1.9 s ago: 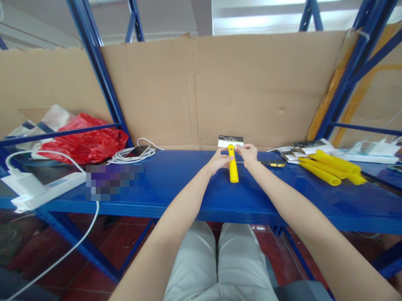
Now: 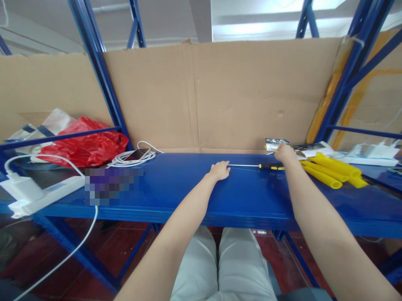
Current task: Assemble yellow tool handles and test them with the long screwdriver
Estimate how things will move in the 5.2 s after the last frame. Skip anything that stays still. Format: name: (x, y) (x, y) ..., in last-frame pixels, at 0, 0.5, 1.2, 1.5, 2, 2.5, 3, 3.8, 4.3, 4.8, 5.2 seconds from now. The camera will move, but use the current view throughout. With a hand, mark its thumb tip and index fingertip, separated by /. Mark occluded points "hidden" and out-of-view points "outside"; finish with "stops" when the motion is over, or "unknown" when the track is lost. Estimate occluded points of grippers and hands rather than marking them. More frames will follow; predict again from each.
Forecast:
black and white packaging card: (276, 145) (278, 155) (276, 154) (274, 155) (272, 158) stops
long screwdriver with black and yellow grip: (259, 166) (259, 166) (253, 166) (249, 165) stops
left hand: (229, 168)/(229, 162) (230, 167)/(230, 164) (226, 165)/(224, 160) (226, 165)/(225, 160) (227, 165)/(226, 160) (227, 166)/(225, 161) (226, 165)/(224, 159) (157, 161)/(150, 155) (180, 148)/(175, 141) (206, 156)/(209, 152) (211, 160)/(217, 158)
right hand: (276, 155)/(277, 148) (283, 162)/(283, 162) (276, 163)/(275, 165) (271, 163)/(271, 165) (277, 165)/(277, 165) (279, 163)/(280, 160) (278, 161)/(279, 157) (274, 160)/(274, 159) stops

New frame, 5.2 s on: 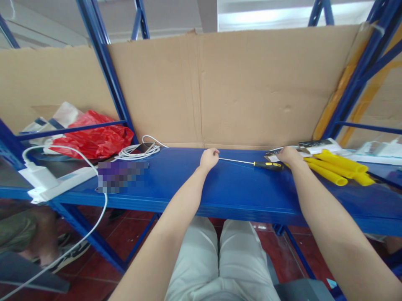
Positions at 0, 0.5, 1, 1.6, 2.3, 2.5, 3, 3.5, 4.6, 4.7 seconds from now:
yellow plastic tool handle: (288, 165) (287, 165) (290, 167) (290, 166) (259, 160) (255, 163) (242, 163) (225, 150) (213, 159) (214, 160)
black and white packaging card: (273, 155) (273, 155) (276, 154) (275, 154) (241, 142) (237, 146) (231, 145) (231, 148) (257, 150) (255, 151)
left hand: (214, 155)/(220, 153) (216, 155)/(222, 154) (217, 155)/(222, 154) (217, 154)/(223, 153) (235, 153)/(230, 146) (235, 152)/(234, 147) (233, 148)/(238, 147) (214, 137)/(220, 140) (214, 151)/(211, 145) (215, 151)/(212, 145)
right hand: (278, 157)/(279, 156) (281, 157)/(283, 154) (280, 160)/(286, 158) (280, 160)/(285, 157) (247, 150)/(250, 144) (242, 154)/(243, 147) (233, 155)/(235, 148) (239, 148)/(240, 149) (263, 148)/(264, 147) (261, 149)/(262, 148)

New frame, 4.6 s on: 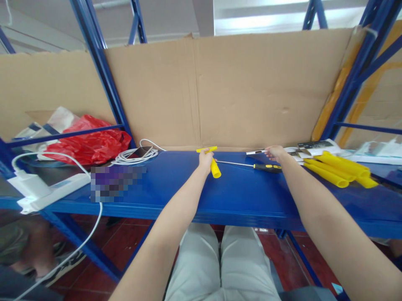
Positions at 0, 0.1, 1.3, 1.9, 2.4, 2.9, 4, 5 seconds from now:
long screwdriver with black and yellow grip: (252, 166) (252, 166) (252, 166) (258, 157) (259, 155) (259, 153) (261, 156) (260, 159)
left hand: (213, 153)/(210, 147) (214, 154)/(211, 147) (217, 154)/(219, 153) (211, 156)/(215, 156) (211, 155)/(216, 155) (209, 152)/(214, 150) (211, 154)/(217, 153) (213, 155)/(217, 156)
right hand: (263, 149)/(264, 149) (261, 151)/(262, 150) (260, 162)/(262, 162) (271, 158)/(267, 155) (270, 158)/(265, 155) (270, 157)/(265, 153) (271, 159)/(267, 156) (270, 161)/(268, 157)

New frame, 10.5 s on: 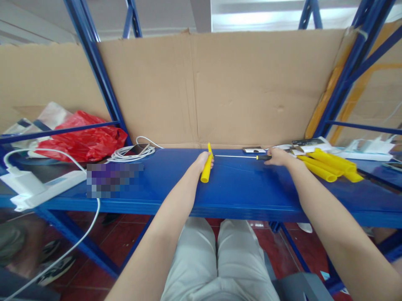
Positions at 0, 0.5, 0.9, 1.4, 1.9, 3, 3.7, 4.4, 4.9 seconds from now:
long screwdriver with black and yellow grip: (255, 157) (256, 157) (255, 157) (255, 158) (256, 158) (255, 158) (256, 158) (257, 158) (247, 162)
right hand: (266, 162)/(265, 157) (266, 163)/(265, 158) (266, 161)/(266, 161) (265, 162)/(266, 163) (265, 162)/(265, 158) (265, 164)/(265, 159) (267, 164)/(265, 159) (267, 163)/(267, 158) (258, 167)/(257, 164)

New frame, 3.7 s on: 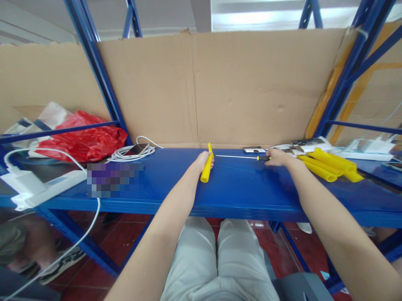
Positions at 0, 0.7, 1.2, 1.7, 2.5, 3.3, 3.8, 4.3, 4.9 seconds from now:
yellow plastic tool handle: (207, 165) (207, 164) (209, 164) (220, 167) (219, 166) (218, 166) (218, 165) (228, 157) (250, 154)
long screwdriver with black and yellow grip: (256, 158) (257, 158) (247, 162) (239, 162) (239, 158) (241, 161) stops
left hand: (210, 153)/(215, 154) (210, 153)/(215, 154) (212, 152)/(217, 153) (226, 154)/(231, 156) (225, 153)/(230, 155) (222, 153)/(227, 154) (222, 152)/(227, 153) (237, 147)/(241, 147) (253, 147)/(255, 145)
right hand: (267, 163)/(265, 159) (266, 163)/(267, 158) (257, 167)/(257, 164) (237, 159)/(236, 158) (242, 155)/(241, 156) (260, 153)/(257, 155) (267, 154)/(264, 157) (265, 155)/(264, 158) (269, 151)/(266, 151)

